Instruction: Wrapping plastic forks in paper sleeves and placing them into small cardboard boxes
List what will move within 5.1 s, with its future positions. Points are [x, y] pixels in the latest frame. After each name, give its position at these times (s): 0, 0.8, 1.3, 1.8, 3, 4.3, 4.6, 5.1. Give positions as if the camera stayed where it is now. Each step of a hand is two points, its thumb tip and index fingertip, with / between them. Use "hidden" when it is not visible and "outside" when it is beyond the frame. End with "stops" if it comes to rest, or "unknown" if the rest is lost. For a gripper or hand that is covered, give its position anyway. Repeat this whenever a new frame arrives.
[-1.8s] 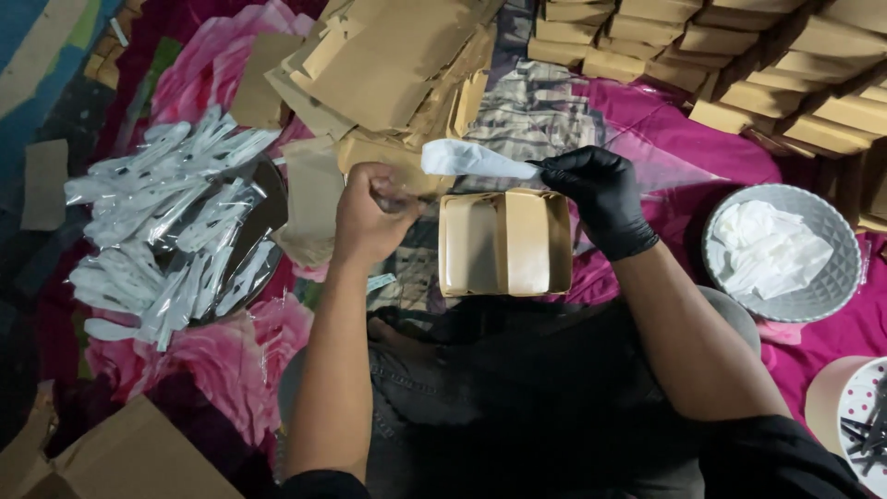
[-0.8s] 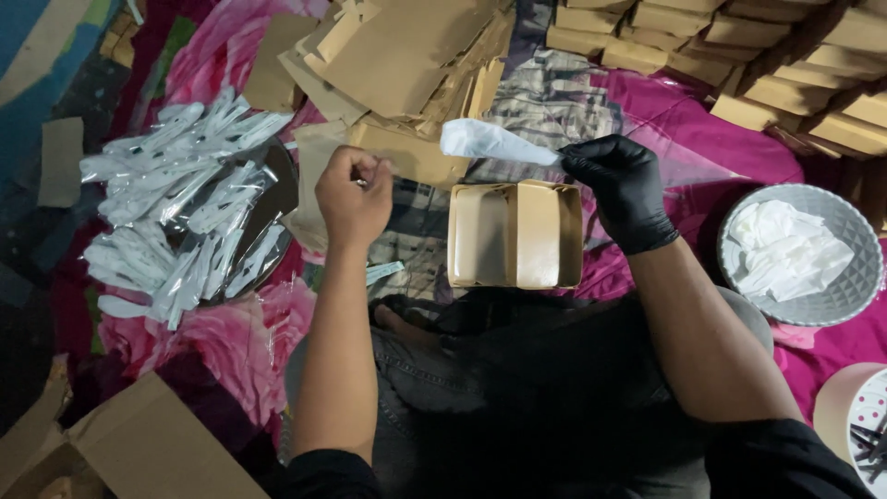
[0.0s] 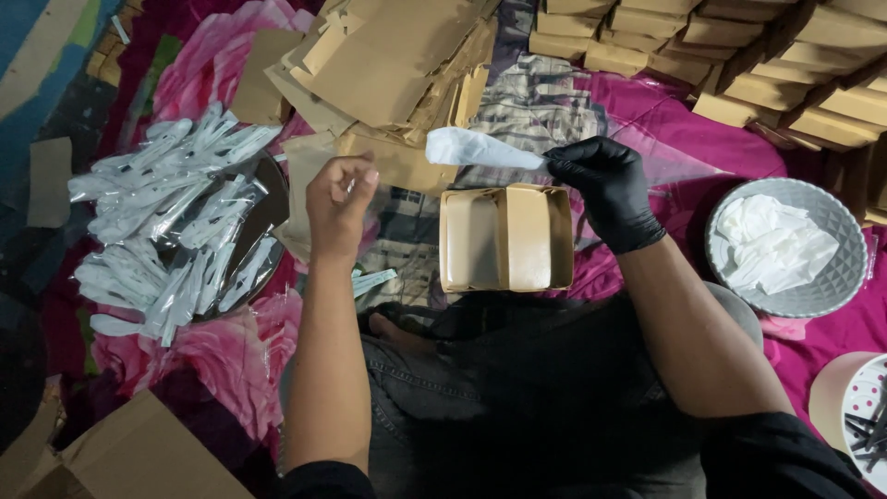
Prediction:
black plastic utensil wrapped in white napkin: [485, 150] [483, 160] [479, 172] [472, 194] [474, 222] [469, 221] [465, 224] [462, 227]
clear plastic sleeve: [363, 175] [405, 187] [412, 196] [418, 206] [436, 233] [453, 227] stops
left hand: [375, 169]/[374, 170] [395, 192]/[389, 169] [410, 199]/[410, 186] [423, 208]/[422, 193] [448, 220]/[451, 211] [467, 223]/[463, 209] [461, 221]/[461, 210] [460, 217]/[460, 206]
right hand: [544, 159]/[557, 153] [534, 160]/[549, 148] [525, 170]/[536, 155] [520, 184]/[522, 170] [510, 207]/[511, 192] [495, 200]/[503, 164] [491, 195]/[497, 167] [492, 193]/[489, 177]

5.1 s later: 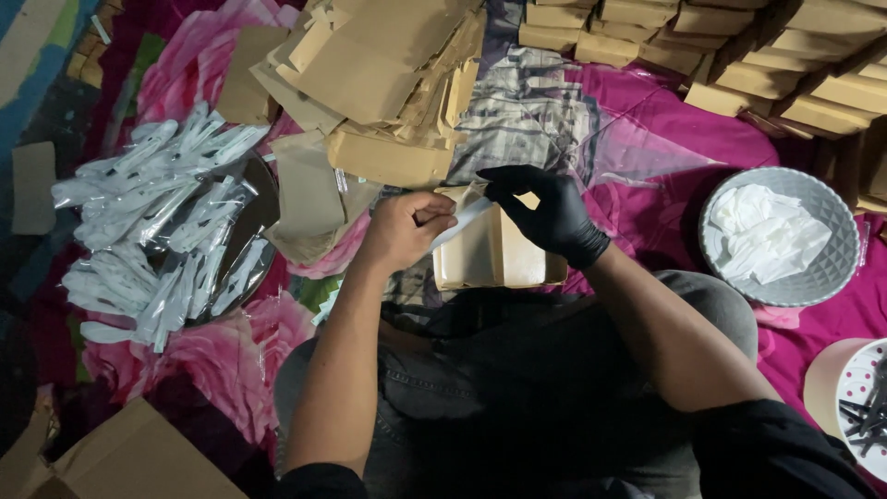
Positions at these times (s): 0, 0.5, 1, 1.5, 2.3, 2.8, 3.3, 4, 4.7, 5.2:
black plastic utensil wrapped in white napkin: [456, 225] [449, 236] [450, 240] [454, 220] [451, 201] [380, 142] [206, 165] [220, 170] [287, 164] [349, 165]
clear plastic sleeve: [452, 223] [448, 233] [450, 236] [454, 218] [451, 198] [381, 145] [218, 162] [233, 167] [293, 163] [354, 164]
left hand: [454, 214]/[454, 203] [456, 215]/[460, 203] [466, 217]/[467, 206] [443, 216]/[440, 206] [421, 194]/[420, 189] [356, 172]/[332, 135] [169, 182]/[183, 176] [184, 179]/[181, 160] [259, 162]/[250, 144] [325, 154]/[309, 140]
right hand: [486, 190]/[483, 174] [475, 223]/[474, 184] [475, 223]/[477, 165] [494, 190]/[500, 146] [503, 181]/[511, 128] [458, 152]/[473, 99] [381, 243]/[388, 235] [374, 274]/[373, 270] [491, 218]/[486, 215] [489, 218]/[493, 213]

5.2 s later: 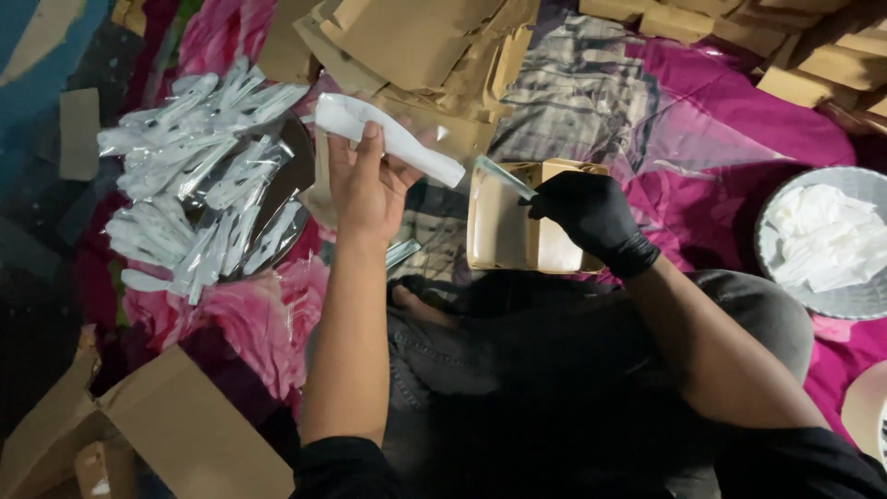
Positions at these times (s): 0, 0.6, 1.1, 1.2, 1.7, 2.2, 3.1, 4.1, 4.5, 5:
black plastic utensil wrapped in white napkin: [391, 137] [427, 144] [435, 148] [435, 147] [445, 151] [450, 156] [461, 159] [459, 157] [464, 159] [466, 162]
clear plastic sleeve: [396, 136] [432, 143] [440, 145] [440, 145] [448, 149] [453, 153] [463, 157] [461, 155] [466, 156] [468, 159]
toothpick in white-green paper wrapper: [506, 179] [506, 166] stops
left hand: [368, 124]/[352, 107] [458, 151]/[391, 109] [466, 155]/[426, 122] [470, 156]/[437, 126] [479, 158]/[457, 132] [488, 164]/[469, 139] [497, 165]/[476, 144] [488, 166]/[468, 147] [510, 165]/[491, 149] [500, 177]/[485, 169]
right hand: [531, 203]/[536, 199] [533, 200]/[540, 200] [543, 181]/[541, 181] [540, 185]/[539, 184] [541, 182]/[540, 177] [538, 176]/[536, 176] [536, 178]/[536, 176] [526, 184]/[530, 182] stops

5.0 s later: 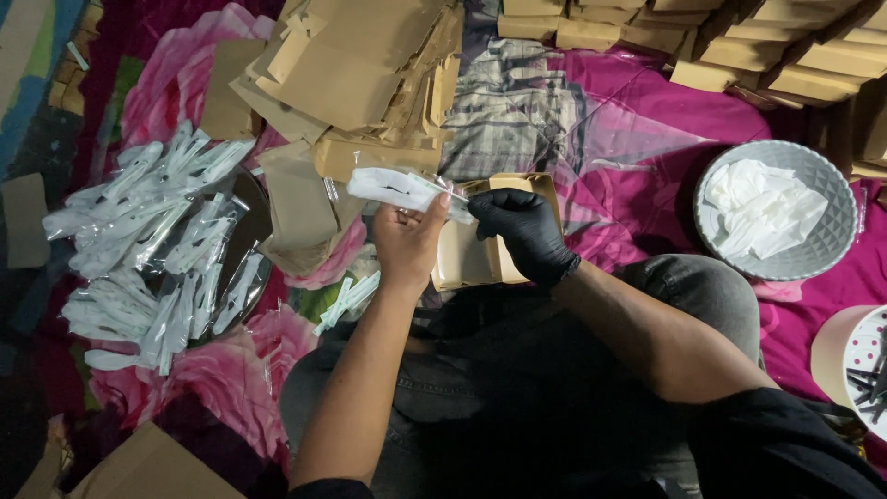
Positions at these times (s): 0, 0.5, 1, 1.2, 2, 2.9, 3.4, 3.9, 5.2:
black plastic utensil wrapped in white napkin: [409, 193] [399, 189] [381, 186] [390, 187] [404, 188] [392, 187] [403, 187] [458, 197] [486, 261]
clear plastic sleeve: [410, 190] [401, 186] [385, 183] [393, 185] [407, 186] [395, 184] [406, 186] [458, 197] [486, 258]
toothpick in white-green paper wrapper: [441, 189] [428, 185] [402, 180] [414, 184] [430, 190] [414, 183] [424, 177] hidden hidden
left hand: [443, 202]/[429, 196] [428, 197]/[410, 184] [409, 186]/[387, 177] [417, 188]/[393, 176] [435, 195]/[410, 177] [421, 186]/[401, 174] [425, 186]/[403, 177] [452, 201]/[414, 164] [462, 212]/[462, 204]
right hand: [471, 207]/[473, 204] [468, 204]/[472, 203] [472, 191]/[478, 163] [465, 203]/[467, 186] [461, 213]/[463, 215] [449, 225]/[453, 215] [460, 214]/[464, 200] [497, 183]/[500, 177] [480, 208]/[483, 201]

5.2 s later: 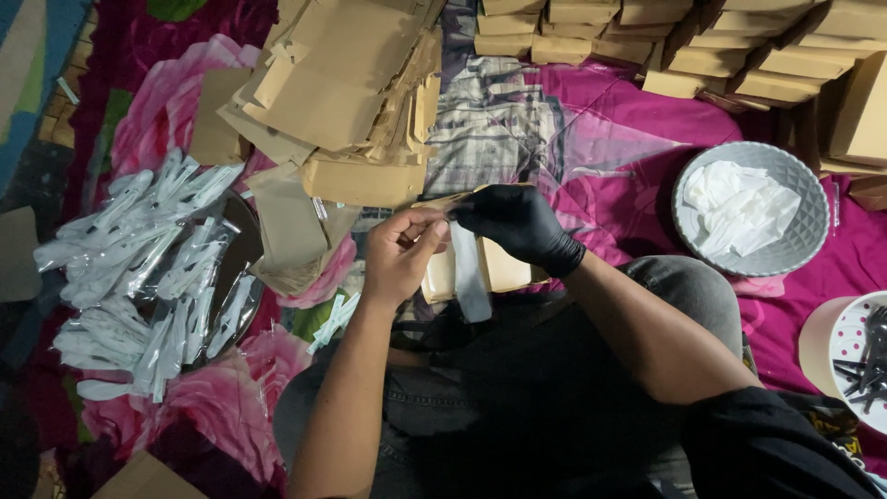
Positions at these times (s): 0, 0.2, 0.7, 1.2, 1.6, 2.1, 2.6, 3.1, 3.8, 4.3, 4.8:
black plastic utensil wrapped in white napkin: [468, 272] [466, 265] [474, 278] [482, 285] [483, 292] [476, 279] [474, 280] [471, 280] [470, 281] [477, 284] [471, 279]
clear plastic sleeve: [468, 269] [466, 262] [474, 275] [482, 283] [482, 290] [476, 277] [474, 278] [471, 277] [470, 278] [477, 282] [471, 278]
right hand: [460, 220]/[462, 213] [462, 224]/[463, 213] [457, 224]/[460, 214] [461, 216]/[460, 209] [468, 214]/[460, 212] [472, 200]/[465, 202] [462, 224]/[462, 215] stops

